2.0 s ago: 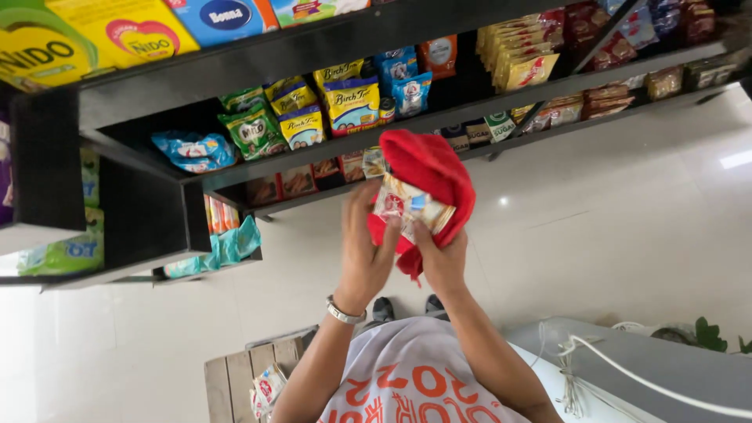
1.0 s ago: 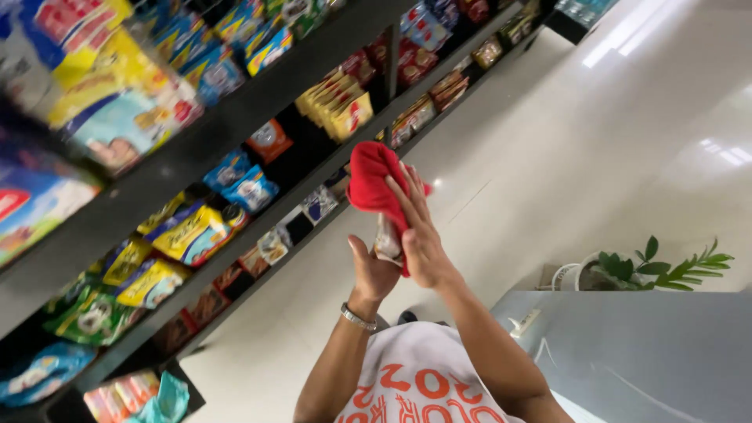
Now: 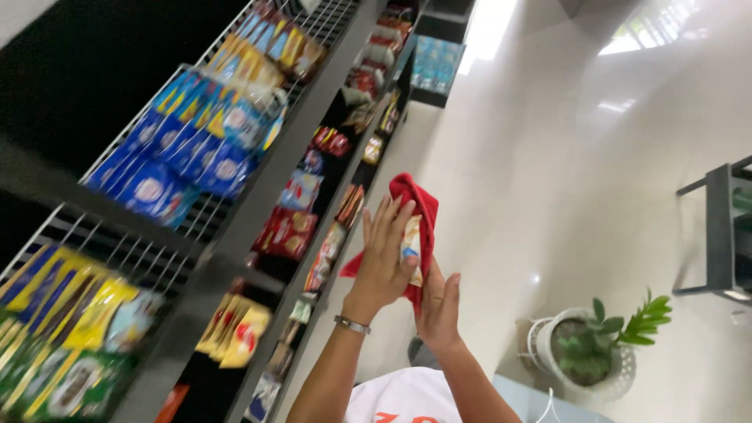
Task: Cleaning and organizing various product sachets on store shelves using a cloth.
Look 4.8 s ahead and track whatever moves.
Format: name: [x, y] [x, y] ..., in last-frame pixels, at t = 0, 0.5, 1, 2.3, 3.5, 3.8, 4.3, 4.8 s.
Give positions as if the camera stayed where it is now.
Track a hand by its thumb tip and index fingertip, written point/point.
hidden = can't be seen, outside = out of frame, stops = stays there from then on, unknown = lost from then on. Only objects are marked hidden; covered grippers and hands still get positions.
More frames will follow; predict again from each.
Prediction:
red cloth: [418, 217] [476, 136] [424, 54] [388, 29] [388, 47] [392, 47] [398, 58] [447, 94]
white Cerelac sachet: [411, 247] [438, 116] [395, 21] outside outside outside outside outside
left hand: [418, 256]/[410, 204] [441, 111]/[436, 78] [385, 8]/outside outside outside outside outside [442, 109]/[428, 108]
right hand: [460, 272]/[419, 242] [489, 105]/[474, 93] [417, 23]/[410, 25] outside [387, 20]/[383, 23] [388, 20]/[385, 23] [395, 31]/[392, 34] [423, 70]/[413, 73]

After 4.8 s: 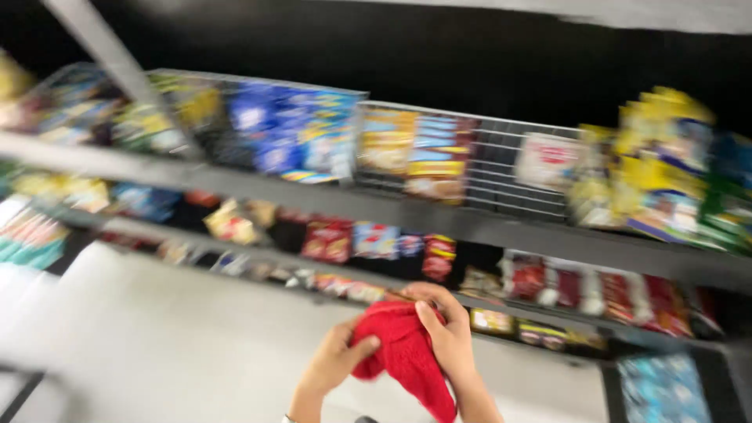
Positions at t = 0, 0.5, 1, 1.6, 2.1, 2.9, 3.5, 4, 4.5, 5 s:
red cloth: [403, 349] [106, 412] outside outside outside outside outside outside outside outside
left hand: [382, 345]/[387, 327] [71, 410]/[43, 399] outside outside outside outside outside outside outside outside
right hand: [420, 305]/[414, 293] [120, 400]/[125, 395] outside outside outside outside outside outside outside outside

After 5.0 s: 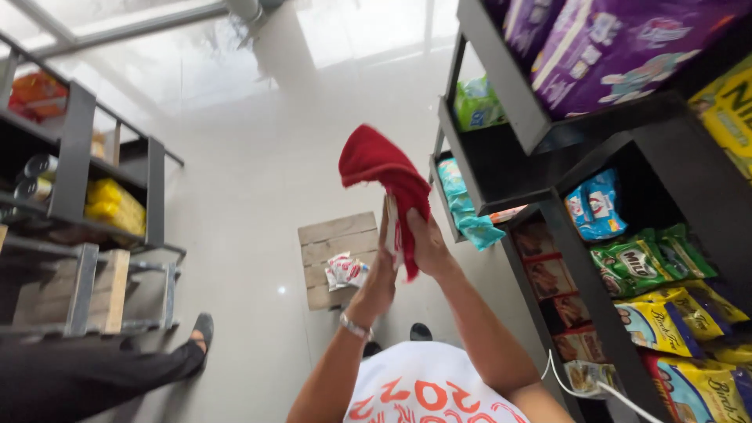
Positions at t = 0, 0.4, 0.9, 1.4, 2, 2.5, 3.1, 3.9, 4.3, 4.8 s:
red cloth: [387, 179] [364, 176] [377, 189] [359, 199] [377, 206] [411, 216] outside outside outside outside
white Cerelac sachet: [391, 229] [368, 228] [351, 221] hidden hidden [379, 296] outside outside outside hidden
left hand: [379, 247]/[387, 213] [345, 230]/[366, 210] [346, 196]/[318, 179] [353, 264]/[367, 229] [338, 258]/[383, 236] [349, 293]/[393, 256] [564, 403]/outside outside outside unknown
right hand: [407, 219]/[397, 201] [387, 200]/[376, 182] [404, 220]/[379, 204] [409, 273]/[374, 230] [369, 287]/[377, 233] [413, 255]/[420, 233] outside outside outside outside

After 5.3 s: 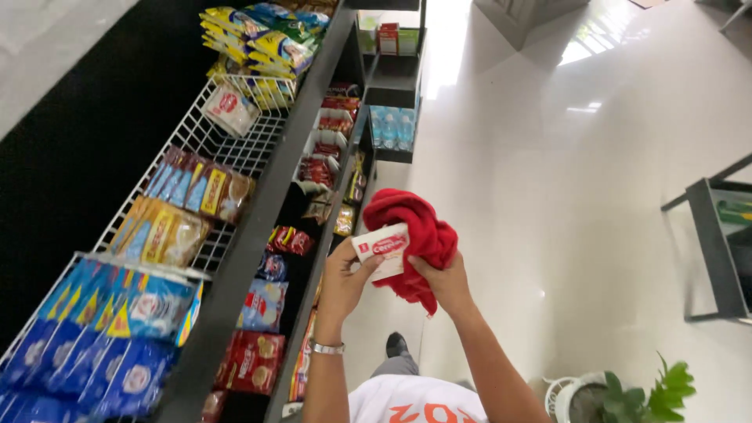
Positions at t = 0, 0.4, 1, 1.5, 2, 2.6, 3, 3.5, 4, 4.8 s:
red cloth: [417, 235] [388, 147] [341, 110] [295, 90] [297, 110] [293, 111] [305, 118] [406, 385] outside outside
white Cerelac sachet: [383, 250] [363, 156] [261, 96] [244, 96] [236, 112] [234, 111] [246, 71] hidden hidden hidden
left hand: [381, 259]/[379, 250] [361, 166]/[354, 161] [273, 119]/[262, 119] [250, 120]/[239, 119] [235, 135]/[235, 132] [233, 135]/[229, 133] [293, 103]/[279, 101] [432, 366]/outside outside outside
right hand: [413, 255]/[417, 239] [384, 154]/[387, 146] [348, 109]/[341, 109] [290, 94]/[274, 78] [276, 106]/[274, 103] [282, 109]/[274, 102] [302, 108]/[284, 107] [434, 370]/[388, 406] outside outside

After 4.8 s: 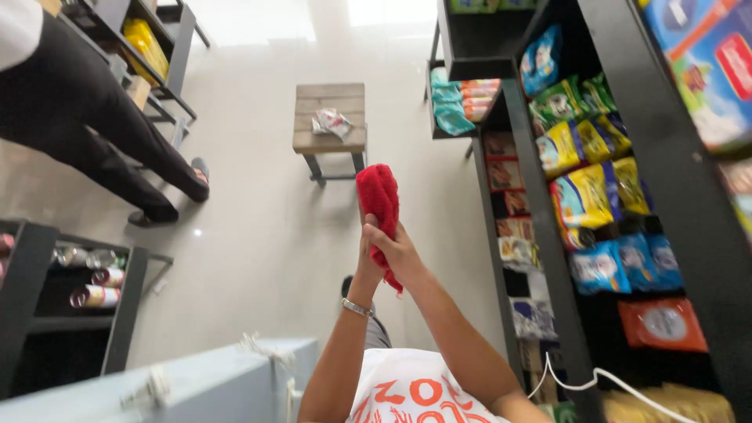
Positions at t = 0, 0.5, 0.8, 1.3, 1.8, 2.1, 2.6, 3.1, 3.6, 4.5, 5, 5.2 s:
red cloth: [380, 209] [345, 150] [352, 128] [349, 118] [346, 123] [347, 119] outside outside outside outside outside outside
white Cerelac sachet: [336, 123] [336, 123] [336, 123] [338, 139] [327, 139] [330, 137] [325, 55] outside hidden hidden outside outside
left hand: [370, 217]/[377, 190] [335, 138]/[340, 139] [342, 125]/[337, 130] [338, 144]/[327, 155] [333, 143]/[329, 152] [332, 140]/[330, 144] outside outside outside outside outside outside
right hand: [369, 228]/[370, 203] [344, 138]/[340, 143] [357, 111]/[352, 117] [359, 111]/[354, 118] [352, 118]/[347, 127] [355, 114]/[355, 124] [341, 4]/outside outside outside outside outside outside

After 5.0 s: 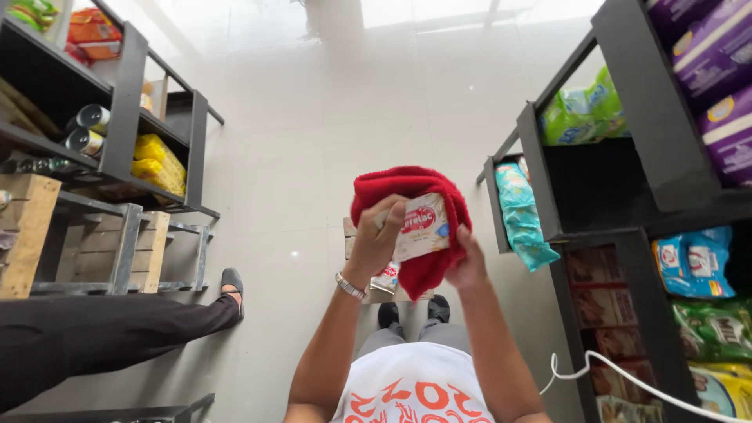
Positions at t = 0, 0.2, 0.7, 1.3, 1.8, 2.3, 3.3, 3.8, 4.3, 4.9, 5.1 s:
red cloth: [423, 200] [453, 215] [515, 261] [615, 339] [657, 326] outside outside outside outside hidden hidden
white Cerelac sachet: [419, 226] [420, 221] [480, 255] [556, 296] [619, 310] outside outside outside outside hidden hidden
left hand: [402, 203]/[416, 204] [412, 198]/[401, 184] [497, 330]/[501, 268] [542, 316]/[553, 299] [604, 284]/[650, 303] outside outside outside outside unknown
right hand: [460, 225]/[438, 210] [457, 236]/[455, 219] [483, 324]/[472, 290] [549, 372]/[579, 340] [594, 344]/[617, 330] outside outside outside outside unknown

